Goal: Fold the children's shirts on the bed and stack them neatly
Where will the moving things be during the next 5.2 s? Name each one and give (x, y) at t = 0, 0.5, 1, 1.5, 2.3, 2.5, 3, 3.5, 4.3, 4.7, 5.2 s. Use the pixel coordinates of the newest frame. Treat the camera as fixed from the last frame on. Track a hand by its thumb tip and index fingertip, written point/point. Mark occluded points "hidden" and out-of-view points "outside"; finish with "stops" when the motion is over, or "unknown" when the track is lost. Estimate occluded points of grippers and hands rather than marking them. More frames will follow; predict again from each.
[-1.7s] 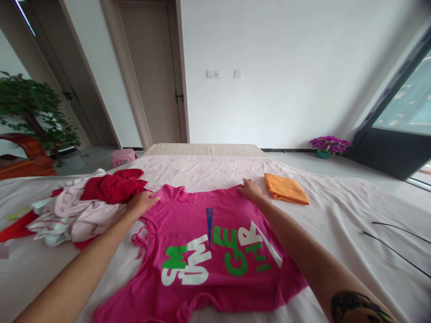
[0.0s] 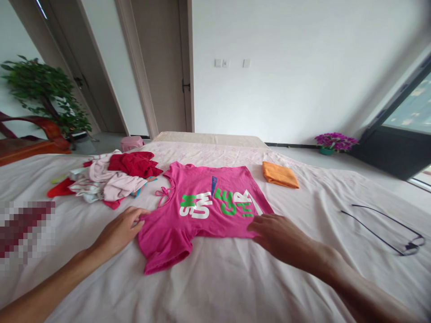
pink printed children's T-shirt: (207, 203) (208, 202) (213, 201) (216, 198) (216, 200) (216, 197) (214, 189) (212, 188) (212, 188) (211, 196) (212, 200)
left hand: (146, 221)/(150, 215) (147, 211)/(147, 207) (163, 214)/(176, 210) (170, 204)/(168, 213) (184, 202)/(178, 203) (181, 194)/(180, 195) (175, 186)/(174, 181) (181, 187)/(181, 180) (171, 206)/(184, 200) (159, 212)/(172, 210) (183, 206)/(186, 206)
right hand: (255, 238)/(250, 238) (167, 270)/(165, 259) (166, 264)/(171, 260) (192, 191)/(191, 196) (256, 240)/(248, 228) (278, 235)/(270, 234) (257, 187)/(257, 183) (252, 193)/(249, 186) (254, 209)/(240, 203) (262, 215)/(249, 215) (199, 189)/(196, 192)

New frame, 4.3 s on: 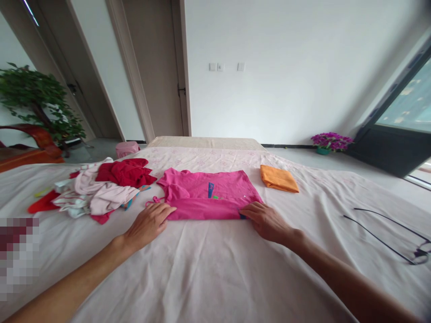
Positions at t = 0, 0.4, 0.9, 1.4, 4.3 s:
pink printed children's T-shirt: (209, 196) (207, 204) (208, 208) (208, 206) (211, 205)
left hand: (165, 218)/(178, 211) (151, 226)/(165, 223) (177, 217)/(180, 217) (177, 218)/(180, 218) unknown
right hand: (253, 218)/(238, 212) (262, 225)/(247, 226) (195, 197)/(191, 201) (172, 201)/(178, 198) (181, 219)/(176, 205)

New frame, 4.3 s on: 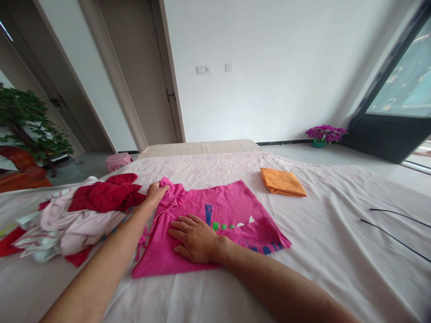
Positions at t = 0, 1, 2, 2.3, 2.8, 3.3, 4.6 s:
pink printed children's T-shirt: (209, 226) (208, 230) (206, 242) (200, 244) (208, 239) (211, 240) (206, 241)
right hand: (174, 252)/(167, 232) (242, 187)/(238, 189) (282, 234)/(268, 236) (241, 239)/(231, 241) (175, 256)/(173, 248) (180, 240)/(171, 240) (259, 234)/(246, 231)

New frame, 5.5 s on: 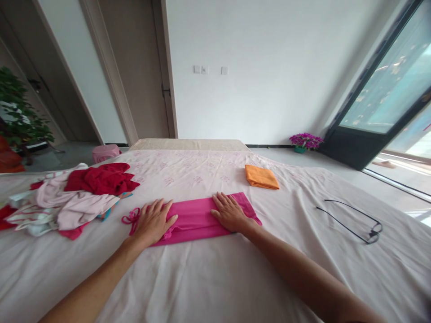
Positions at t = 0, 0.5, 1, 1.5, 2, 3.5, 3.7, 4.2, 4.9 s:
pink printed children's T-shirt: (195, 219) (195, 218) (196, 218) (194, 206) (195, 207) (189, 206) stops
left hand: (175, 216)/(172, 202) (134, 213)/(136, 209) (148, 208)/(143, 211) (150, 202)/(147, 193) (161, 209)/(164, 209) (174, 214)/(174, 198) stops
right hand: (213, 213)/(214, 198) (241, 198)/(243, 191) (238, 200)/(243, 197) (237, 195)/(241, 187) (237, 198)/(240, 187) (243, 214)/(248, 213) (249, 216)/(248, 217) (251, 210)/(252, 210) (228, 215)/(225, 199)

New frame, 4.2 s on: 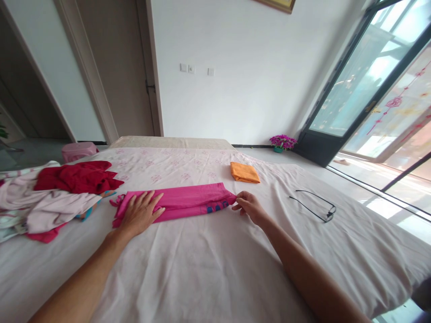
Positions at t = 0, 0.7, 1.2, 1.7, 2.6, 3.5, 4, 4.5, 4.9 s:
pink printed children's T-shirt: (176, 203) (177, 202) (179, 202) (179, 201) (162, 203) (162, 202) (184, 199) (175, 199) (162, 205)
left hand: (162, 209)/(162, 194) (162, 210)/(162, 195) (156, 203)/(161, 195) (159, 209)/(156, 194) (161, 212)/(167, 204) (163, 211)/(163, 212) (187, 216)/(193, 209) (184, 217)/(190, 211) (145, 195)/(152, 194)
right hand: (235, 201)/(237, 200) (215, 206)/(213, 192) (225, 191)/(226, 189) (220, 196)/(223, 195) unknown

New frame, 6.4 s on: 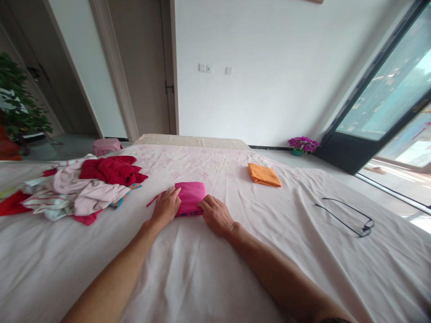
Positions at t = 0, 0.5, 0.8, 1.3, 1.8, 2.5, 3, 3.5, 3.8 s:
pink printed children's T-shirt: (190, 197) (190, 198) (191, 197) (190, 197) (190, 197) (225, 176) (263, 147) (264, 161) (264, 169)
left hand: (176, 197)/(180, 188) (177, 197)/(181, 188) (177, 195)/(182, 185) (186, 198)/(184, 188) (184, 199)/(180, 189) (176, 195)/(174, 186) stops
right hand: (205, 211)/(198, 210) (207, 212)/(200, 211) (209, 211)/(202, 206) (194, 209)/(194, 192) (192, 188)/(197, 190) (232, 174)/(231, 169) (268, 148)/(266, 147) unknown

